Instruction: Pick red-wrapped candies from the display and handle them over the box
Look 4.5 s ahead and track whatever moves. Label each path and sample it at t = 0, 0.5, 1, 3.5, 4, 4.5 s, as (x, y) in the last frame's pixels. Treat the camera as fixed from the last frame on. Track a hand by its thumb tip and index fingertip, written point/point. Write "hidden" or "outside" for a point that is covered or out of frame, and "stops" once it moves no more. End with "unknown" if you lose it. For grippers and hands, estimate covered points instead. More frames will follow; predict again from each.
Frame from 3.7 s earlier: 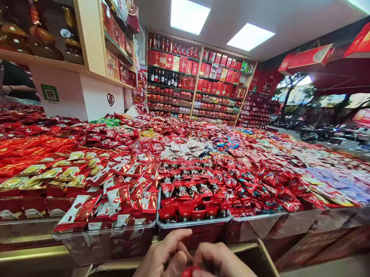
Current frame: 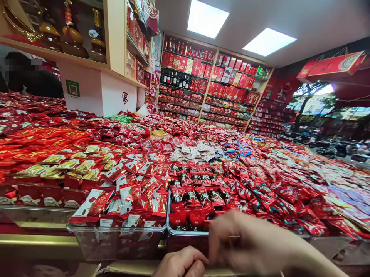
red and black wrapped candy: hidden hidden outside (218, 161) (217, 162) hidden

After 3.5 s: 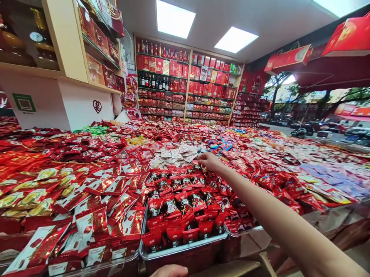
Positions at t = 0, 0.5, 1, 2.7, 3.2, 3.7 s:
right hand: (196, 159)/(197, 162) (193, 162)/(196, 165) outside outside outside outside

